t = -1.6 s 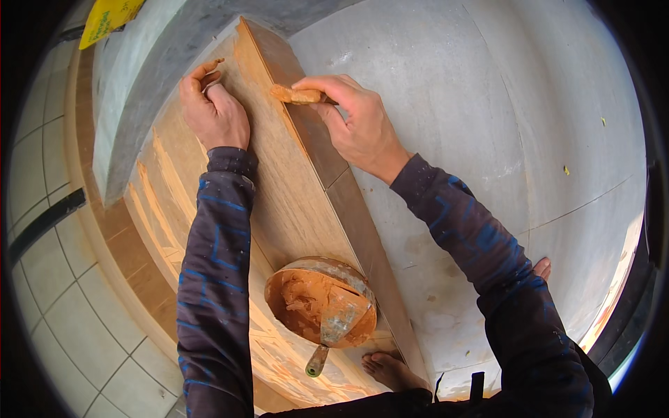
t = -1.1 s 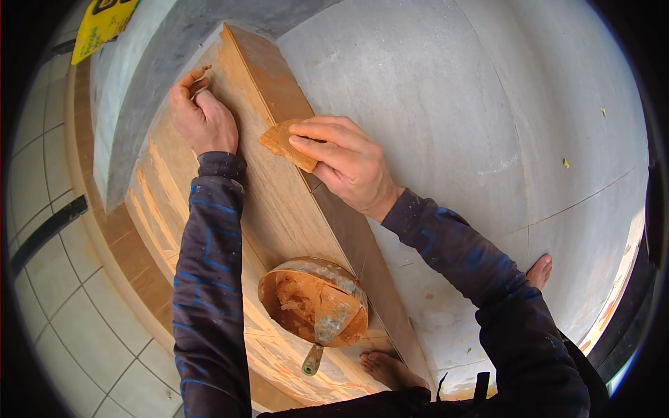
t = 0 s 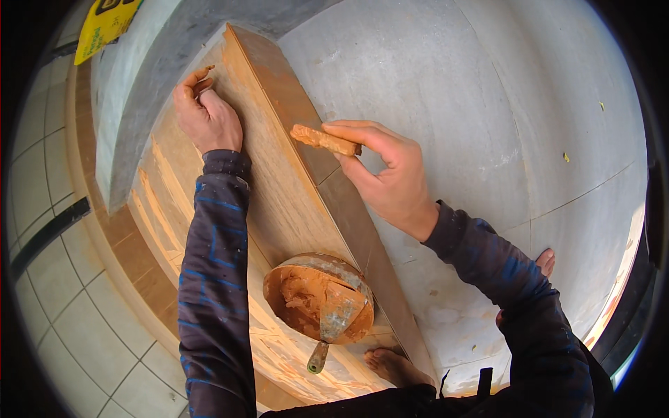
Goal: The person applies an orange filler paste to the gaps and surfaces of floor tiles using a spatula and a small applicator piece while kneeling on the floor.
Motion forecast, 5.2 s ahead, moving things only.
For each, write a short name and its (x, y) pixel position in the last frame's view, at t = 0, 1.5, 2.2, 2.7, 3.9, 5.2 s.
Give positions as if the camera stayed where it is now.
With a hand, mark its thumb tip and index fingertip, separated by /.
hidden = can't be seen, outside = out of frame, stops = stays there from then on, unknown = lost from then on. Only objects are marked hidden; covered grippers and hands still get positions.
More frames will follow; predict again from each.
small paste-covered applicator pad: (325, 140) (352, 206) (347, 202) (348, 166) (350, 170) (350, 215)
right hand: (342, 169)/(326, 147) (368, 215)/(353, 190) (363, 206)/(350, 184) (355, 175)/(360, 174) (360, 174)/(360, 175) (364, 218)/(356, 201)

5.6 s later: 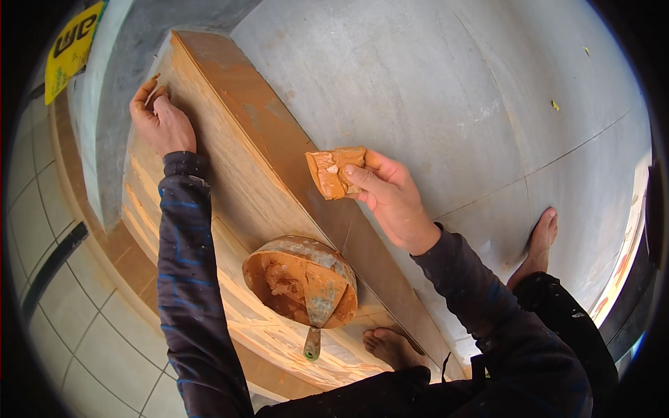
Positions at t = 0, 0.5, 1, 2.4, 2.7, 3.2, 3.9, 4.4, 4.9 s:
small paste-covered applicator pad: (336, 171) (331, 182) (369, 148) (352, 149) (320, 202) (233, 24) (388, 237) (453, 204) (463, 207)
left hand: (158, 98)/(159, 81) (290, 200)/(297, 174) (169, 67)/(171, 46) (227, 102)/(249, 79) (256, 225)/(286, 188) (247, 221)/(252, 190) (272, 222)/(275, 210) (332, 160)/(336, 135) (331, 167)/(325, 139)
right hand: (350, 168)/(334, 159) (361, 171)/(328, 162) (400, 144)/(372, 129) (376, 141)/(355, 134) (345, 179)/(320, 177) (242, 27)/(236, 19) (403, 235)/(391, 224) (462, 211)/(457, 193) (472, 214)/(468, 194)

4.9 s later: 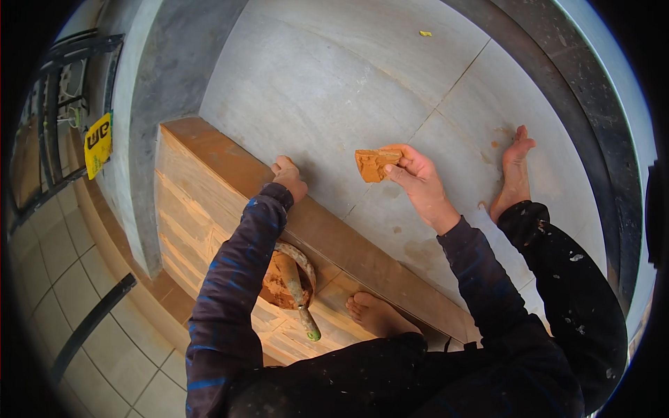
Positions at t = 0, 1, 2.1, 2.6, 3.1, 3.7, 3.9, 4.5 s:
small paste-covered applicator pad: (377, 164) (358, 176) (358, 175) (314, 196) (302, 215) (300, 207) (314, 223) (315, 201)
left hand: (298, 184)/(287, 165) (288, 187)/(286, 164) (247, 204)/(239, 179) (263, 248)/(261, 230) (294, 272)/(294, 252) (235, 308)/(212, 286) (225, 305)/(205, 292) (223, 301)/(203, 287)
right hand: (387, 166)/(380, 152) (366, 176)/(360, 167) (365, 175)/(359, 169) (321, 198)/(317, 192) (321, 227)/(307, 213) (312, 214)/(304, 203) (324, 229)/(313, 216) (329, 210)/(321, 198)

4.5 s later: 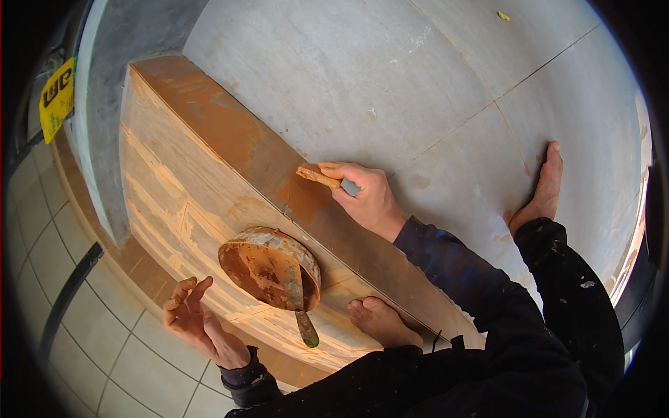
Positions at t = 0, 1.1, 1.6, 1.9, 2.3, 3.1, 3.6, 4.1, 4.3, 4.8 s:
small paste-covered applicator pad: (320, 178) (281, 201) (262, 181) (300, 205) (276, 194) (263, 149) (277, 178) (293, 208) (235, 162) (315, 261)
left hand: (203, 313)/(176, 293) (227, 289)/(210, 265) (233, 275)/(216, 250) (235, 278)/(216, 255) (237, 279)/(218, 256) (240, 280)/(221, 261) (237, 293)/(216, 269) (236, 292)/(216, 270) (239, 292)/(220, 267) (236, 287)/(213, 266)
right hand: (336, 192)/(328, 176) (318, 209)/(295, 194) (283, 189)/(274, 186) (312, 209)/(302, 203) (297, 193)/(274, 191) (281, 155)/(269, 150) (296, 236)/(283, 232) (317, 198)/(285, 198) (270, 154)/(234, 155) (324, 249)/(311, 243)

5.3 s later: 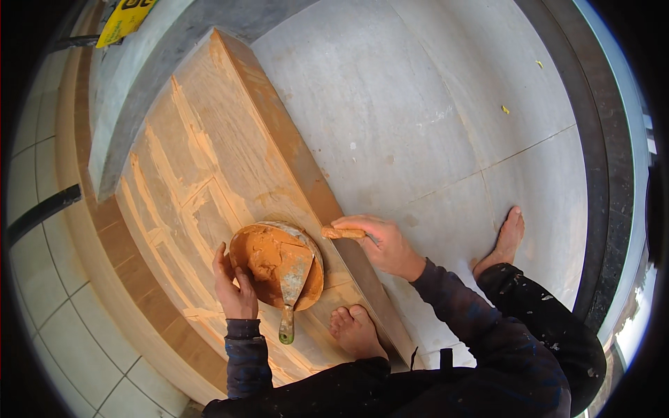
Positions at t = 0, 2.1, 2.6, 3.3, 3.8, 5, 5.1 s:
small paste-covered applicator pad: (344, 233) (354, 265) (363, 270) (334, 208) (354, 214) (342, 214) (345, 199)
left hand: (237, 266)/(223, 242) (223, 236)/(210, 204) (232, 232)/(220, 200) (234, 234)/(223, 204) (229, 232)/(217, 201) (230, 226)/(218, 194) (233, 224)/(223, 190)
right hand: (357, 230)/(338, 216) (364, 263)/(348, 253) (374, 269)/(359, 255) (340, 212)/(332, 199) (355, 223)/(352, 208) (348, 215)/(346, 209) (346, 207)/(346, 201)

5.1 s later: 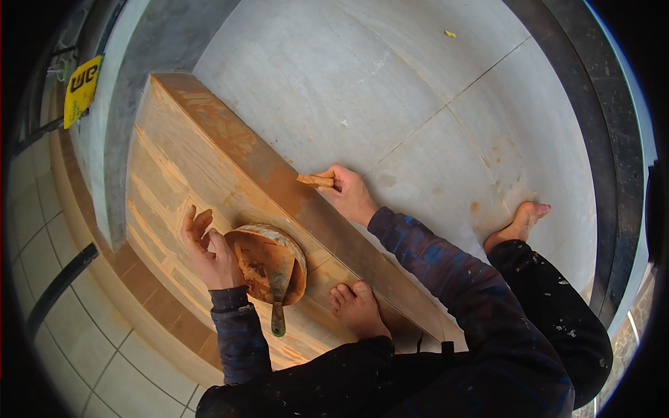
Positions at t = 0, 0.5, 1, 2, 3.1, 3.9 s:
small paste-covered applicator pad: (316, 181) (312, 182) (316, 176) (308, 178) (325, 220) (333, 242)
left hand: (210, 234)/(192, 208) (210, 240)/(193, 215) (212, 240)/(194, 214) (206, 245)/(189, 221) stops
right hand: (319, 188)/(317, 182) (319, 192)/(313, 184) (317, 187)/(325, 184) (312, 182)/(310, 177) (334, 229)/(313, 212) (355, 250)/(331, 239)

